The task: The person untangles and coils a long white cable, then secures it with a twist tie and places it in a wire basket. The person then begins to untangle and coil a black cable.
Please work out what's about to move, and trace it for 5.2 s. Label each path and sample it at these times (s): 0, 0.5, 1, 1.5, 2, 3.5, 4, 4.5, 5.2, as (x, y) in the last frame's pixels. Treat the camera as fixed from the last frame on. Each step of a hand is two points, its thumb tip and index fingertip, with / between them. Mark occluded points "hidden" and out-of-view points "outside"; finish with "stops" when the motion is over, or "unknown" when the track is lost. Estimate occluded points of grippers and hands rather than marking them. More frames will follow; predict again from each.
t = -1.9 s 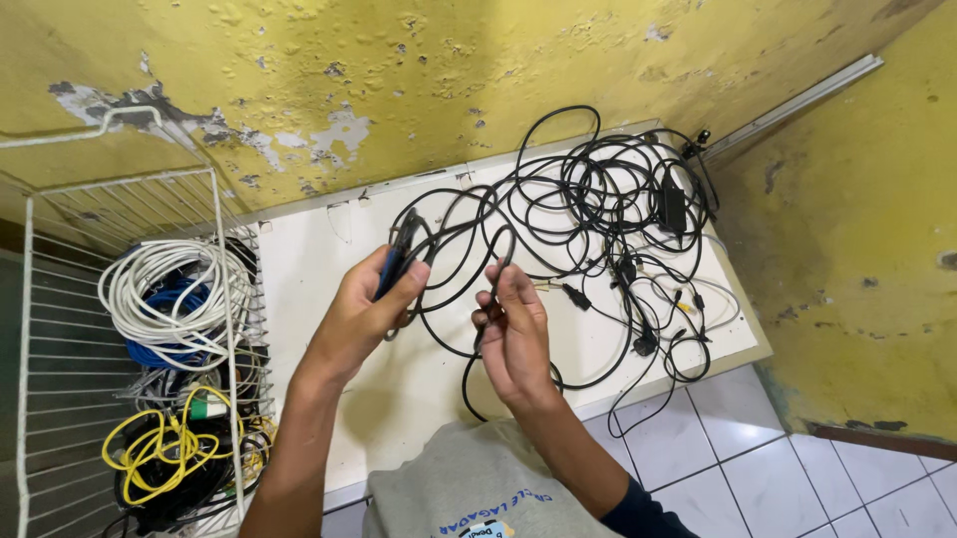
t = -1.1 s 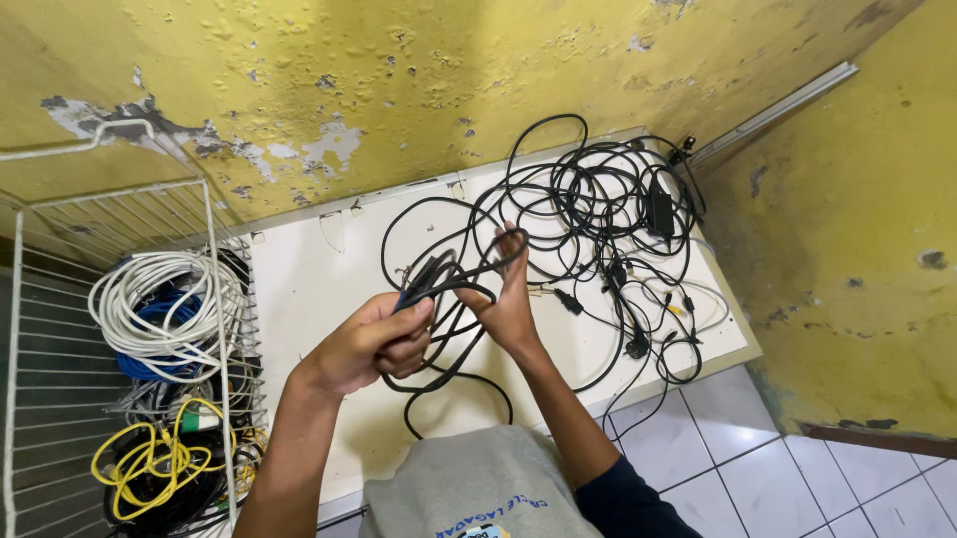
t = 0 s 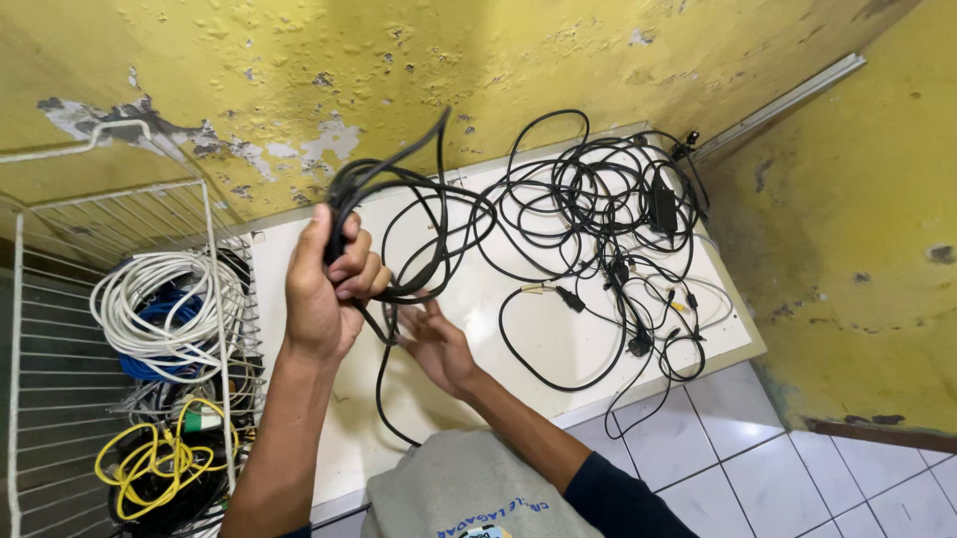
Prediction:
long black cable: (404, 232) (288, 210) (306, 216) (368, 251) (414, 258) (447, 272) (443, 271) (387, 242) (402, 274)
left hand: (311, 206)/(347, 232) (179, 182)/(234, 204) (181, 176)/(223, 205) (265, 212)/(295, 249) (412, 258)/(406, 271) (361, 251)/(390, 240) (334, 225)/(371, 266) (272, 213)/(313, 252) (307, 244)/(342, 283)
right hand: (428, 307)/(408, 283) (470, 308)/(454, 330) (605, 271)/(597, 302) (588, 288)/(581, 280) (501, 273)/(493, 255) (567, 233)/(532, 268) (550, 246)/(506, 262) (477, 380)/(492, 400) (587, 271)/(567, 251)

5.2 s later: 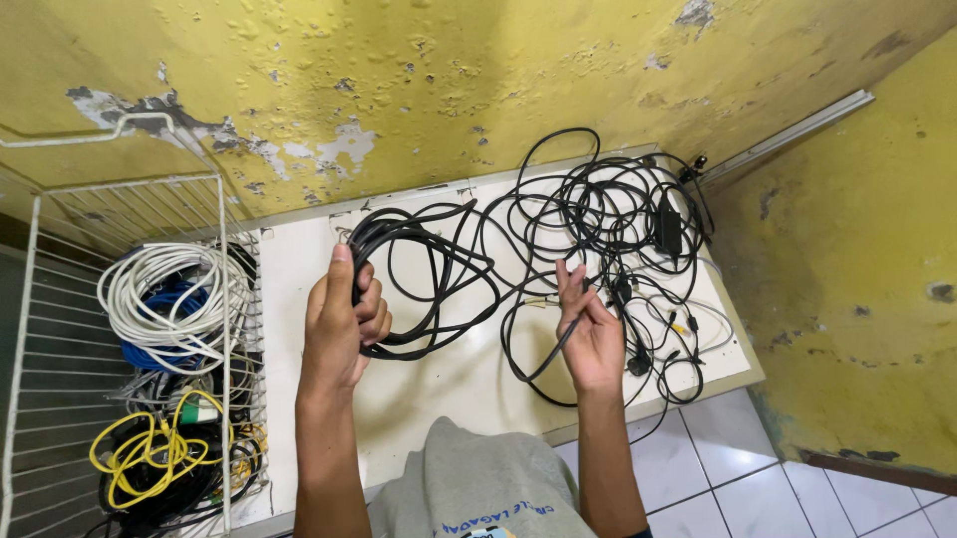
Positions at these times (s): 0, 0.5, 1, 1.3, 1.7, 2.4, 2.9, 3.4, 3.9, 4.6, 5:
long black cable: (419, 281) (443, 285) (461, 281) (458, 297) (456, 286) (467, 279) (449, 261) (330, 209) (276, 254) (454, 272) (461, 296)
left hand: (333, 246)/(363, 286) (443, 269)/(433, 296) (452, 275)/(442, 313) (419, 275)/(405, 316) (367, 261)/(380, 289) (353, 244)/(393, 289) (335, 218)/(382, 277) (190, 173)/(244, 246) (112, 224)/(176, 294) (428, 251)/(426, 294) (449, 271)/(448, 302)
right hand: (597, 289)/(579, 269) (490, 306)/(485, 275) (476, 315)/(530, 279) (490, 294)/(503, 266) (534, 266)/(527, 276) (586, 272)/(538, 281) (560, 249)/(515, 265) (501, 327)/(507, 320) (628, 252)/(642, 256) (462, 312)/(467, 287) (463, 309)/(500, 274)

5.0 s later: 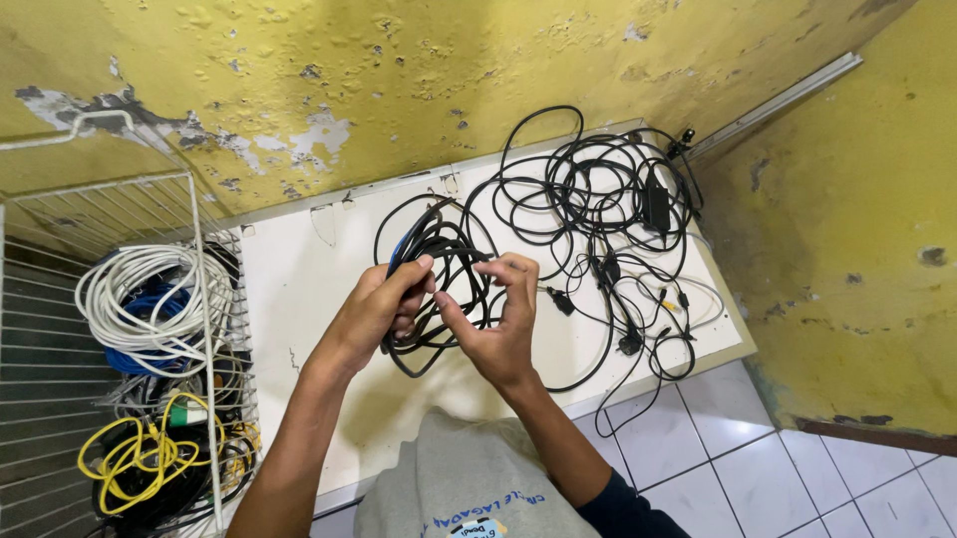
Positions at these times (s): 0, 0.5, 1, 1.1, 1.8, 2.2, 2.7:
long black cable: (438, 287) (411, 305) (422, 283) (409, 280) (273, 259) (362, 282) (414, 284)
left hand: (423, 262)/(425, 294) (369, 275)/(361, 310) (353, 242)/(365, 295) (318, 240)/(348, 293) (107, 229)/(174, 294) (284, 238)/(316, 291) (400, 255)/(399, 294)
right hand: (442, 300)/(478, 263) (461, 289)/(462, 283) (487, 286)/(480, 247) (481, 312)/(467, 259) (598, 284)/(605, 287) (559, 236)/(571, 254) (435, 294)/(438, 257)

